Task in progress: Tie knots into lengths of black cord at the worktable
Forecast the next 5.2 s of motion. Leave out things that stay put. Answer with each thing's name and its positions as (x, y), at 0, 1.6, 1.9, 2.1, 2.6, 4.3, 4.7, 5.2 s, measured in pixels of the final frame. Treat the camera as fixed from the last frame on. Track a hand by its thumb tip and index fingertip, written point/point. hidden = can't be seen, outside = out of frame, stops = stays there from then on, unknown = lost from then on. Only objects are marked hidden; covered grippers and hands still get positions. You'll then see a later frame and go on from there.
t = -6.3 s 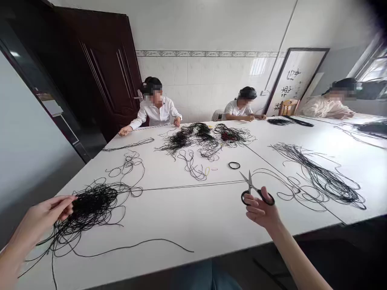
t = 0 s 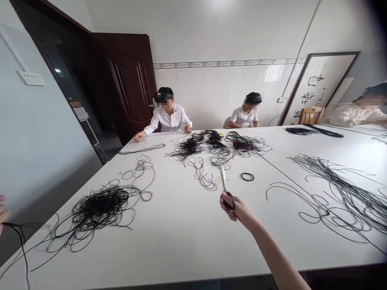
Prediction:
black-handled scissors: (226, 192) (158, 163) (160, 163) (160, 163) (160, 163) hidden hidden hidden
doubled length of black cord: hidden hidden hidden (132, 198) (194, 194) (235, 213) (217, 187) (205, 191)
right hand: (221, 194)/(219, 200) (157, 163)/(158, 161) (132, 180)/(132, 183) (133, 194)/(135, 204) (194, 195)/(196, 203) (245, 225)/(233, 207) (218, 185)/(216, 185) (210, 188)/(211, 195)

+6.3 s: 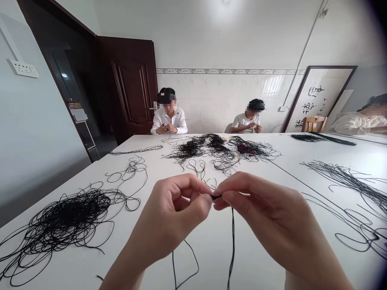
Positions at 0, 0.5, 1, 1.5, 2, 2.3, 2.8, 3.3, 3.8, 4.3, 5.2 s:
doubled length of black cord: (215, 197) (222, 196) (225, 203) (223, 194) (208, 184) (205, 177) (204, 169) (216, 186) (222, 189) (219, 188) (213, 184)
left hand: (211, 197)/(209, 204) (222, 194)/(219, 205) (221, 200)/(218, 213) (222, 190)/(219, 203) (207, 172)/(204, 196) (204, 170)/(198, 194) (200, 166)/(196, 181) (216, 177)/(211, 191) (220, 189)/(221, 201) (215, 187)/(218, 198) (210, 176)/(206, 189)
right hand: (226, 192)/(218, 203) (231, 188)/(230, 206) (235, 189)/(238, 214) (229, 180)/(234, 198) (216, 196)/(221, 198) (238, 184)/(224, 184) (233, 176)/(231, 181) (239, 187)/(230, 196) (236, 181)/(229, 189) (230, 181)/(228, 191) (217, 191)/(226, 202)

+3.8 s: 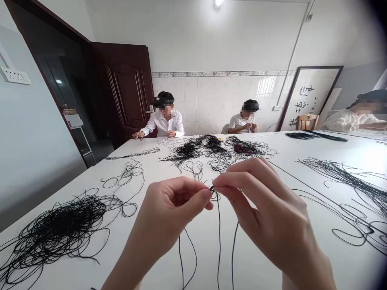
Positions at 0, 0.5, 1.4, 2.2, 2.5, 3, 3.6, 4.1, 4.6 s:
doubled length of black cord: (213, 189) (210, 189) (204, 185) (206, 182) (209, 182) (206, 177) (206, 181) (169, 161) (181, 169)
left hand: (211, 190)/(212, 202) (207, 188)/(210, 199) (201, 177)/(198, 191) (205, 176)/(201, 192) (210, 177)/(206, 191) (205, 173)/(205, 189) (200, 173)/(198, 186) (161, 157)/(161, 166) (179, 166)/(179, 177)
right hand: (226, 181)/(220, 190) (220, 181)/(219, 192) (209, 192)/(218, 203) (212, 185)/(207, 192) (214, 182)/(214, 195) (216, 174)/(223, 177) (214, 187)/(216, 196) unknown

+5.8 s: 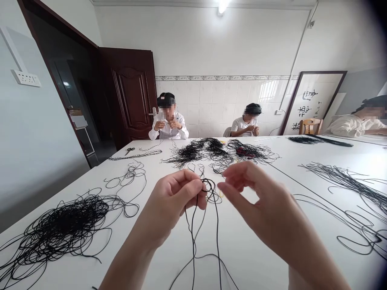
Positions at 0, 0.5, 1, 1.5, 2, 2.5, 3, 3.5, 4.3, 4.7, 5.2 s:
doubled length of black cord: (207, 185) (204, 177) (205, 178) (214, 189) (222, 201) (227, 209) (210, 180) (207, 177) (215, 188) (215, 184) (218, 189)
left hand: (202, 179)/(201, 190) (201, 172)/(199, 182) (202, 173)/(201, 186) (211, 186)/(209, 196) (219, 204)/(216, 207) (225, 215)/(222, 218) (212, 176)/(216, 190) (207, 173)/(210, 186) (214, 187)/(212, 197) (214, 182)/(218, 175) (218, 187)/(216, 199)
right hand: (224, 184)/(225, 188) (222, 188)/(211, 191) (206, 199)/(204, 208) (220, 183)/(220, 193) (230, 176)/(232, 188) (234, 170)/(236, 179) (217, 192)/(226, 211) (211, 194)/(219, 212) (225, 178)/(224, 190) (224, 179)/(223, 189) (229, 177)/(228, 188)

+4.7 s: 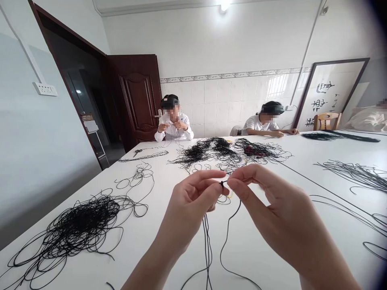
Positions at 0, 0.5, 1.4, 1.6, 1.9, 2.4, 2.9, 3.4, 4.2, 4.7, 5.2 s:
doubled length of black cord: (222, 184) (226, 189) (224, 191) (225, 190) (225, 191) (213, 184) (213, 185) (228, 194) (227, 197) (224, 195) (221, 192)
left hand: (221, 182)/(225, 176) (225, 187)/(223, 199) (222, 181)/(231, 184) (206, 177)/(223, 183) (221, 191)/(223, 203) (216, 186)/(209, 203) (213, 184)/(215, 200) (221, 196)/(230, 205) (222, 196)/(221, 211) (217, 193)/(216, 210) (217, 190)/(217, 202)
right hand: (231, 179)/(231, 189) (236, 177)/(236, 188) (224, 185)/(221, 201) (230, 189)/(234, 204) (235, 194)/(240, 207) (226, 208)/(225, 215) (219, 209)/(214, 218) (231, 191)/(223, 194) (235, 194)/(233, 201) (237, 201)/(231, 199) (224, 206)/(231, 228)

